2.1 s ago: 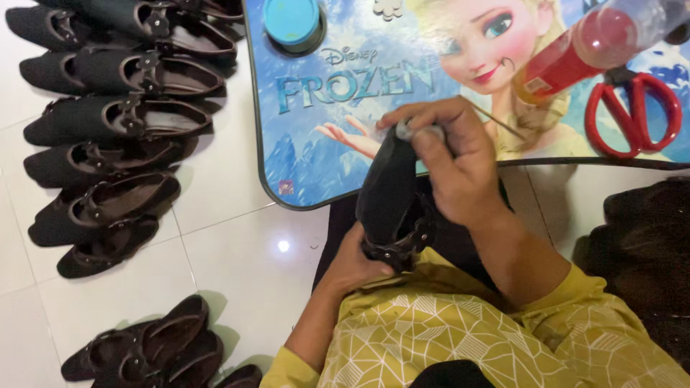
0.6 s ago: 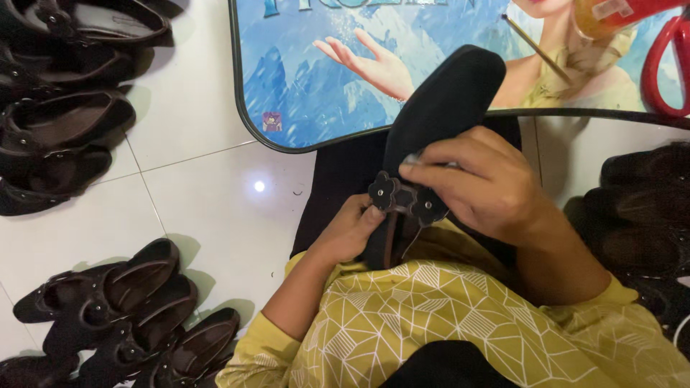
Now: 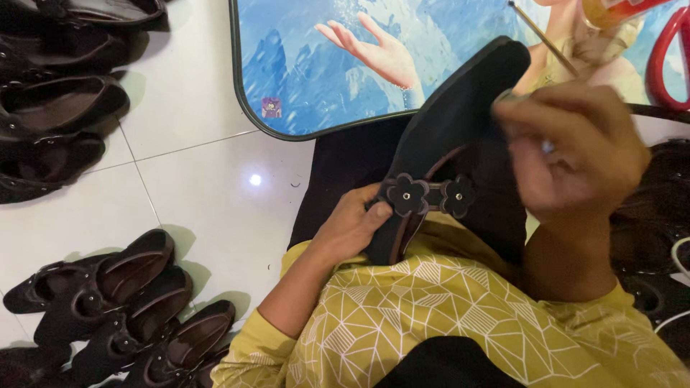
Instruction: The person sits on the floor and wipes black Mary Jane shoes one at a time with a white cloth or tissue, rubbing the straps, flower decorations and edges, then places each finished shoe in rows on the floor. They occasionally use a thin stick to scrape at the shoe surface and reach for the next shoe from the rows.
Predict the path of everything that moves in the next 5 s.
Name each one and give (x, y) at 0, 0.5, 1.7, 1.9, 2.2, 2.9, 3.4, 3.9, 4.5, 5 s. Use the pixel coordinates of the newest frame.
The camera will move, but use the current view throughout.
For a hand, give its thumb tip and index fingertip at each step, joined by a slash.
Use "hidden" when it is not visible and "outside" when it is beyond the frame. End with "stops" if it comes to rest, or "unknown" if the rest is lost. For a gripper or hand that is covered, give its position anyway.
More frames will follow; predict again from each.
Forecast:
black Mary Jane shoe with flower strap: (440, 151) (422, 144) (425, 147) stops
small white cloth: (534, 129) (553, 115) (474, 6) stops
thin wooden stick: (544, 41) (540, 34) (451, 137) (451, 138) (454, 140) (455, 141) (459, 142) (456, 145) (449, 154) (458, 147)
left hand: (387, 210)/(403, 196) (354, 181)/(384, 186) (364, 178)/(391, 196) (363, 178)/(391, 195) (364, 178)/(391, 194) stops
right hand: (505, 123)/(488, 104) (571, 85)/(564, 64) (491, 140)/(484, 132) (494, 140)/(488, 130) (494, 144)/(487, 137) (495, 144)/(488, 134) (490, 142)/(480, 134) (493, 151)/(487, 139) (479, 155)/(470, 148) (489, 149)/(483, 137)

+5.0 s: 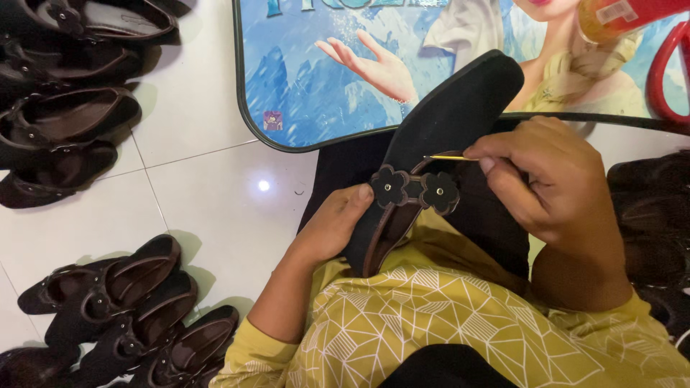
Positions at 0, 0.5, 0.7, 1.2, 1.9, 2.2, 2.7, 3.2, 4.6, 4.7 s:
black Mary Jane shoe with flower strap: (429, 161) (430, 161) (430, 160) (430, 161) (431, 163) (430, 164) (419, 163) (414, 164) (361, 163) (351, 159)
thin wooden stick: (455, 158) (457, 163) (458, 166) (456, 164) (457, 166) (456, 176) (556, 70) (540, 54) hidden hidden
left hand: (368, 188)/(390, 203) (370, 189)/(390, 202) (369, 188)/(388, 205) (369, 189)/(388, 203) (371, 189)/(389, 205) (371, 190)/(390, 208) (353, 179)/(392, 191) (338, 171)/(402, 197) (313, 191)/(386, 211) (303, 188)/(381, 209)
right hand: (485, 161)/(479, 150) (495, 161)/(482, 158) (490, 167)/(479, 162) (484, 177)/(480, 165) (489, 165)/(478, 160) (485, 170)/(474, 169) (567, 96)/(572, 87) (549, 81)/(551, 74) (490, 29)/(498, 6) (491, 21)/(504, 5)

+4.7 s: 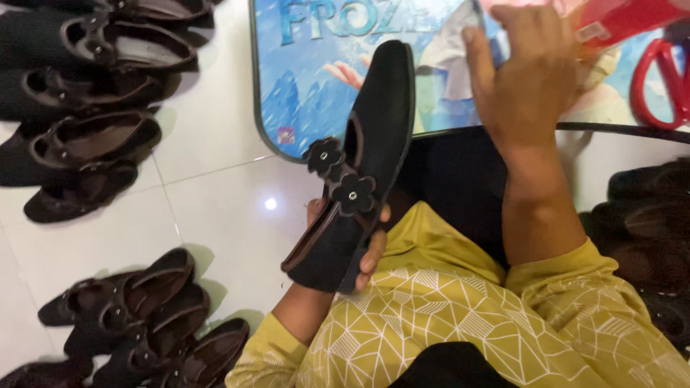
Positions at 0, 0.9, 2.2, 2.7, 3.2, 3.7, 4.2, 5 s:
black Mary Jane shoe with flower strap: (358, 170) (363, 163) (337, 163) (300, 163) (278, 191) (268, 194) (270, 195) (227, 120)
small white cloth: (453, 54) (418, 157) (437, 210) (352, 289) (387, 209) (342, 264) (533, 136) hidden
plastic bottle with red label and yellow cap: (625, 19) (625, 19) (625, 19) (625, 19) (625, 19) (625, 19) (625, 19) outside
left hand: (313, 198)/(387, 217) (320, 192)/(393, 210) (290, 183)/(365, 168) (269, 194)/(340, 187) (237, 218)/(324, 183) (227, 222)/(302, 179) (229, 223)/(289, 175) (240, 201)/(277, 162)
right hand: (482, 43)/(493, 29) (413, 154)/(414, 142) (447, 195)/(448, 186) (364, 273)/(358, 284) (386, 192)/(391, 186) (350, 271)/(337, 277) (552, 96)/(560, 87) outside

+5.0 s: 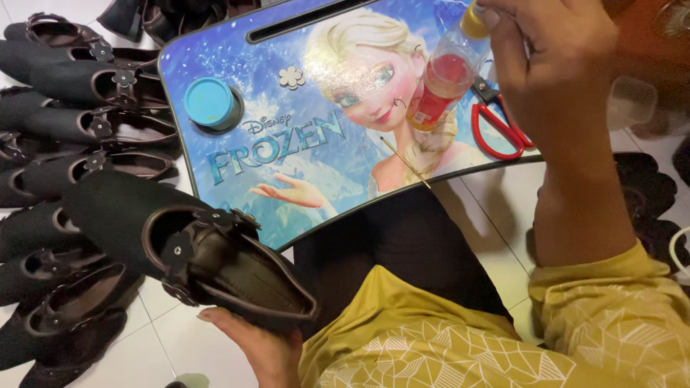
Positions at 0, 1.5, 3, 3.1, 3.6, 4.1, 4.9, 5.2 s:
black Mary Jane shoe with flower strap: (189, 250) (222, 265) (286, 204) (282, 206) (244, 232) (194, 314) (204, 317) (198, 328)
small white cloth: hidden hidden (362, 253) (356, 260) (395, 207) (337, 193) (272, 323) (310, 310)
plastic bottle with red label and yellow cap: (448, 73) (400, 111) (418, 89) (418, 89) (418, 89) hidden hidden hidden
left hand: (209, 317)/(241, 270) (195, 296)/(253, 231) (251, 220)/(315, 189) (252, 221)/(316, 191) (325, 288)/(225, 255) (276, 329)/(183, 327) (283, 348)/(193, 325) (275, 355)/(185, 328)
right hand: (517, 35)/(506, 15) (408, 156)/(412, 139) (358, 245)/(348, 260) (362, 252)/(351, 266) (403, 187)/(401, 184) (334, 187)/(326, 184) (273, 316)/(261, 319) (309, 294)/(295, 297)

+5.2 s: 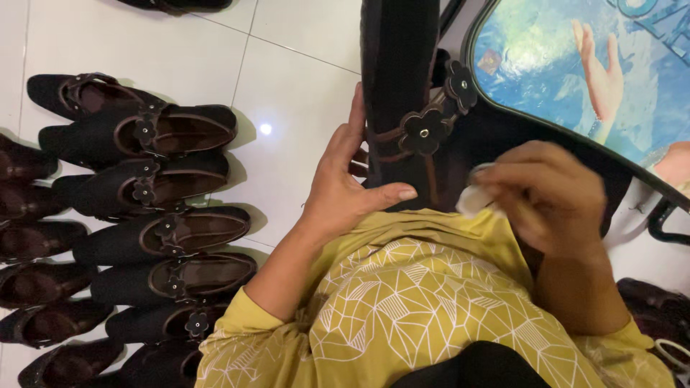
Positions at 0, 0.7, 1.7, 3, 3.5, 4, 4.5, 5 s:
black Mary Jane shoe with flower strap: (408, 102) (380, 81) (309, 89) outside outside outside outside hidden
small white cloth: (477, 192) (540, 128) (563, 108) hidden hidden hidden (533, 138) (579, 154)
left hand: (416, 194)/(356, 83) (398, 178)/(348, 90) (329, 116)/(315, 104) (9, 83)/outside (29, 97)/outside (22, 68)/outside outside outside
right hand: (487, 178)/(485, 169) (569, 97)/(565, 102) (581, 87)/(569, 85) unknown

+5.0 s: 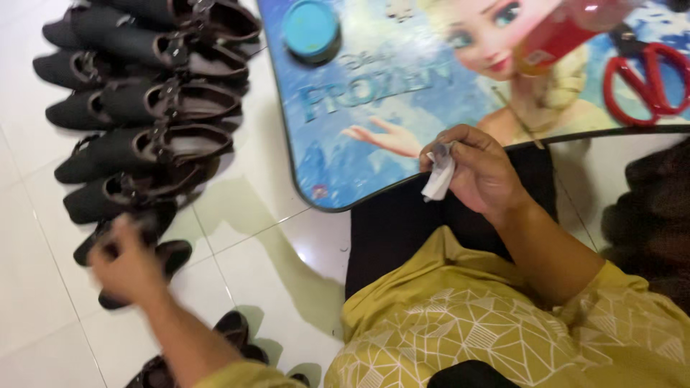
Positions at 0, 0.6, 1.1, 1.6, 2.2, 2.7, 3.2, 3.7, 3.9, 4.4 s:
black Mary Jane shoe with flower strap: (127, 231) (361, 121) (364, 131) (342, 141) (341, 158) (358, 168) (376, 152) (412, 119) (412, 118) (408, 128)
small white cloth: (439, 172) (610, 161) (547, 197) (581, 197) (601, 186) (638, 135) outside outside outside outside
plastic bottle with red label and yellow cap: (566, 30) (566, 30) (566, 30) (566, 30) (566, 30) (566, 30) (601, 0) (675, 16) outside (594, 10)
left hand: (125, 208)/(117, 227) (356, 236)/(342, 203) (345, 194)/(348, 189) (334, 201)/(333, 195) (339, 205)/(333, 203) (374, 208)/(349, 202) (356, 187)/(340, 183) (400, 166)/(388, 154) (420, 141)/(396, 127) (430, 107)/(431, 104)
right hand: (460, 148)/(443, 142) (604, 141)/(596, 119) (533, 197)/(525, 184) (570, 196)/(562, 184) (592, 186)/(581, 177) (632, 127)/(619, 115) outside unknown

